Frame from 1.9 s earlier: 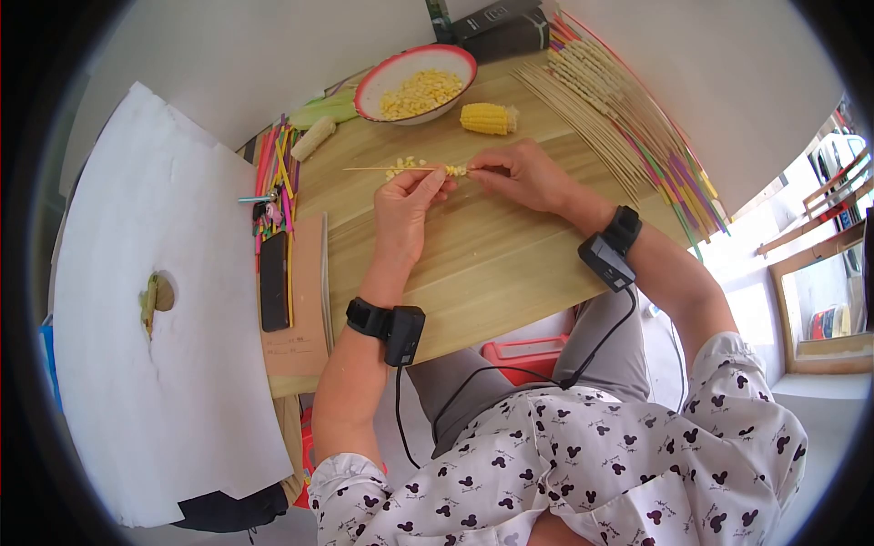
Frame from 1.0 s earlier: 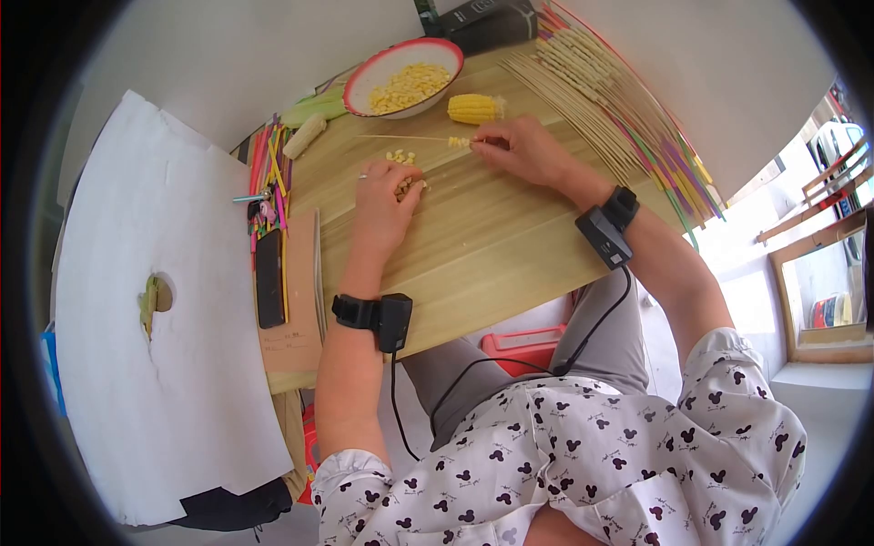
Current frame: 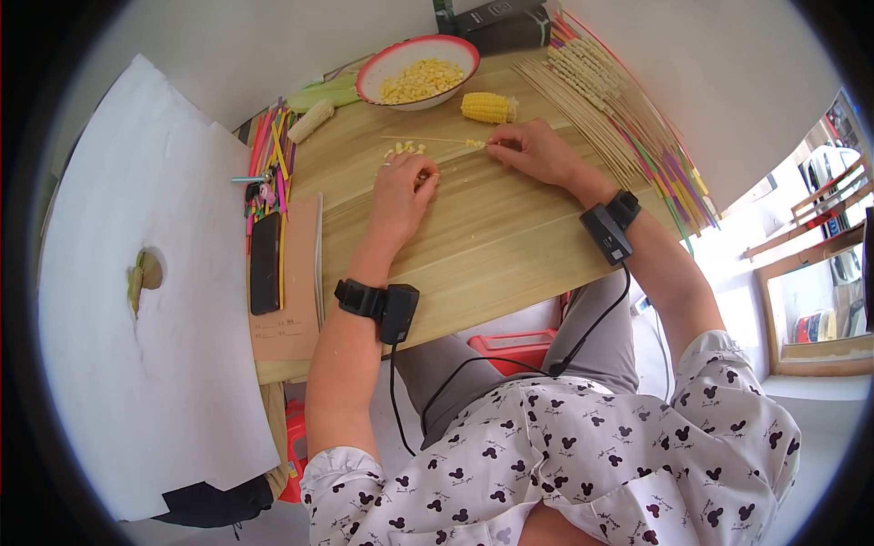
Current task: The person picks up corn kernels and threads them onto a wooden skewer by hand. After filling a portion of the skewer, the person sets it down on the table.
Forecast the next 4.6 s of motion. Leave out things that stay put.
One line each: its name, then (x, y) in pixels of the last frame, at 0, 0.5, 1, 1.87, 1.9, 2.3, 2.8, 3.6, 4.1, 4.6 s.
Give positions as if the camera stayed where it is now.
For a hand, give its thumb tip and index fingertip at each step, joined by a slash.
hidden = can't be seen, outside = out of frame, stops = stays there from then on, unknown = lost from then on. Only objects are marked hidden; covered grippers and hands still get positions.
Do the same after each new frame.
wooden skewer with corn kernels: (479, 145) (478, 149) (478, 149) (473, 149) (473, 148) (498, 89) (469, 158) (505, 112) (473, 161) (467, 167)
left hand: (434, 178)/(430, 173) (400, 160)/(399, 153) (389, 157)/(390, 153) (377, 157)/(378, 152) (375, 156)/(376, 151) (362, 150)/(364, 145) (365, 150)/(362, 145) (364, 150)/(365, 143) (348, 149)/(352, 141) (351, 150)/(354, 144)
right hand: (491, 150)/(494, 148) (491, 154)/(492, 151) (491, 156)/(492, 153) (488, 153)/(489, 155) (487, 153)/(489, 155) (510, 107)/(494, 112) (491, 166)/(485, 159) (514, 107)/(503, 111) (484, 168)/(485, 174) (480, 175)/(481, 182)

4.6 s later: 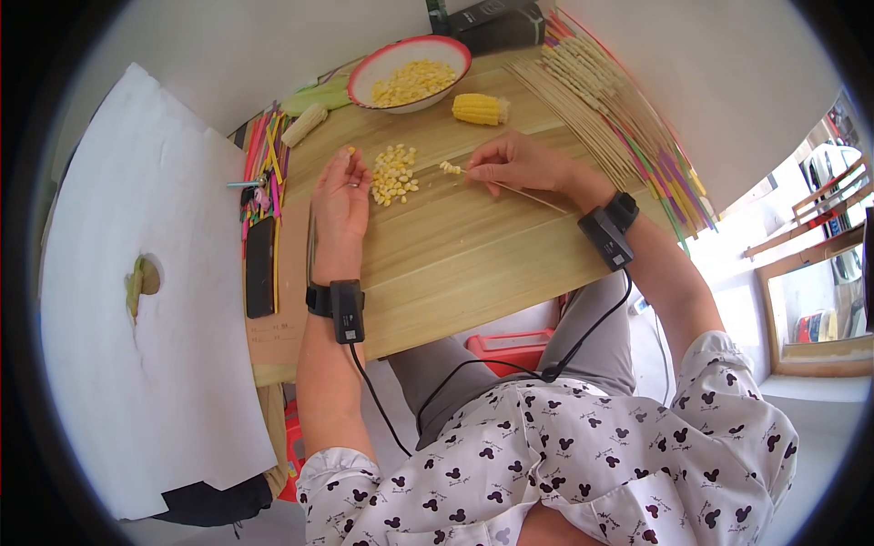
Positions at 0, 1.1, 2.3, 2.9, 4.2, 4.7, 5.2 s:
yellow corn kernel: (351, 150) (360, 151) (348, 149) (348, 146) (352, 145) (348, 145) (370, 144)
left hand: (343, 155)/(346, 148) (351, 155)/(354, 152) (339, 154)/(343, 150) (341, 153)/(341, 145) (346, 153)/(350, 145) (341, 151)/(351, 145) (361, 152)/(366, 145)

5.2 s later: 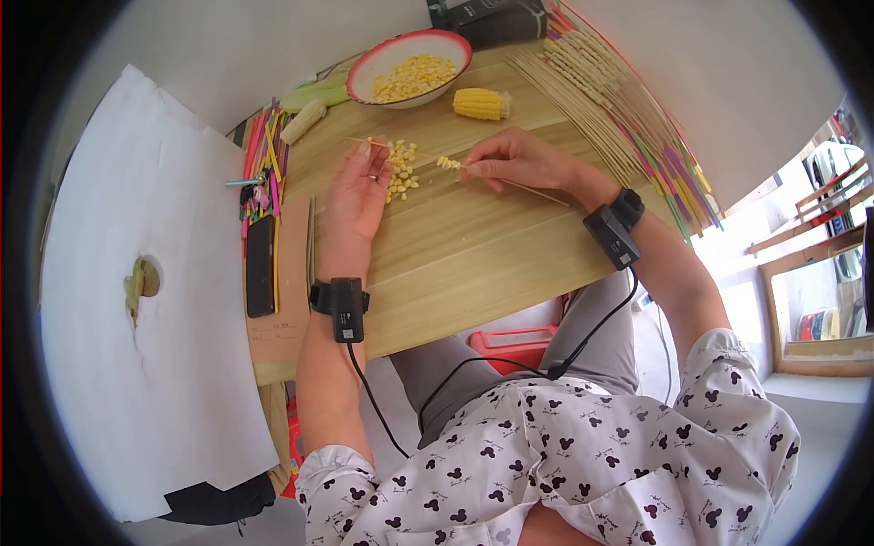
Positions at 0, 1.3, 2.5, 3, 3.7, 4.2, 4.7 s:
yellow corn kernel: (369, 141) (441, 164) hidden hidden hidden hidden hidden
left hand: (360, 149)/(365, 142) (432, 169)/(434, 159) (410, 176)/(406, 172) (407, 176)/(404, 171) (353, 154)/(352, 146) (339, 152)/(339, 145) (352, 153)/(351, 142)
right hand: (471, 172)/(470, 183) (466, 176)/(471, 187) (475, 160)/(483, 172) (475, 161)/(481, 170) (474, 165)/(479, 174) (474, 174)/(483, 184) (475, 178)/(481, 187)

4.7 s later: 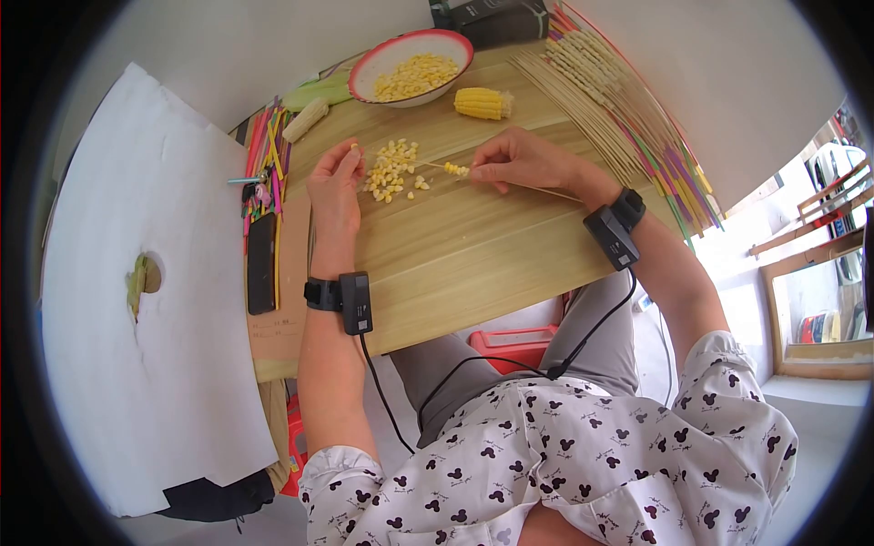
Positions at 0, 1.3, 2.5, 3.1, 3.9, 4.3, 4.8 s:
yellow corn kernel: (354, 146) (359, 143) (360, 145) (366, 147) (398, 150) (418, 153) (442, 158)
left hand: (354, 151)/(352, 141) (359, 150)/(358, 136) (358, 152)/(356, 141) (362, 154)/(361, 143) (392, 156)/(391, 145) (412, 160)/(415, 147) (436, 166)/(436, 152)

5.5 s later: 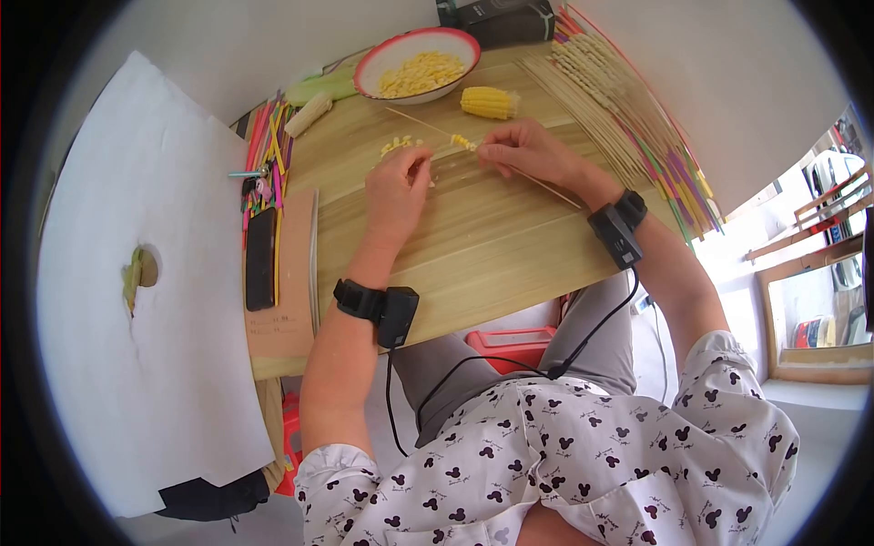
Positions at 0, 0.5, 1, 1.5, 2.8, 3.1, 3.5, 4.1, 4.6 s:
wooden skewer with corn kernels: (471, 146) (474, 146) (474, 145) (474, 145) (468, 170) stops
left hand: (426, 162)/(427, 150) (433, 175)/(427, 169) (427, 176)/(422, 173) (421, 179)/(420, 172) (351, 145)/(349, 139) (354, 144)/(351, 138) (351, 145)/(347, 138) (355, 145)/(353, 137) (355, 144)/(355, 136)

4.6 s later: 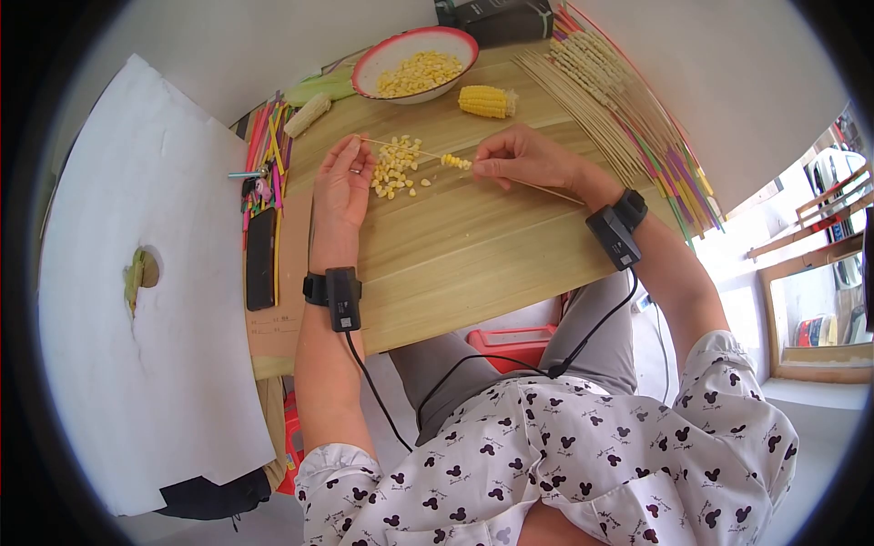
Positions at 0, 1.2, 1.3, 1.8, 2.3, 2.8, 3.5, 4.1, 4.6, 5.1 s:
yellow corn kernel: (359, 138) (363, 136) (362, 136) (360, 135) (366, 137) (377, 139) (398, 144) (426, 154) (439, 161) (442, 162)
left hand: (353, 144)/(353, 136) (359, 144)/(358, 135) (357, 143)/(357, 134) (351, 141)/(358, 134) (354, 144)/(365, 138) (365, 145)/(374, 139) (388, 149)/(395, 142) (415, 154)/(419, 149) (429, 162)/(432, 155) (430, 165)/(432, 155)

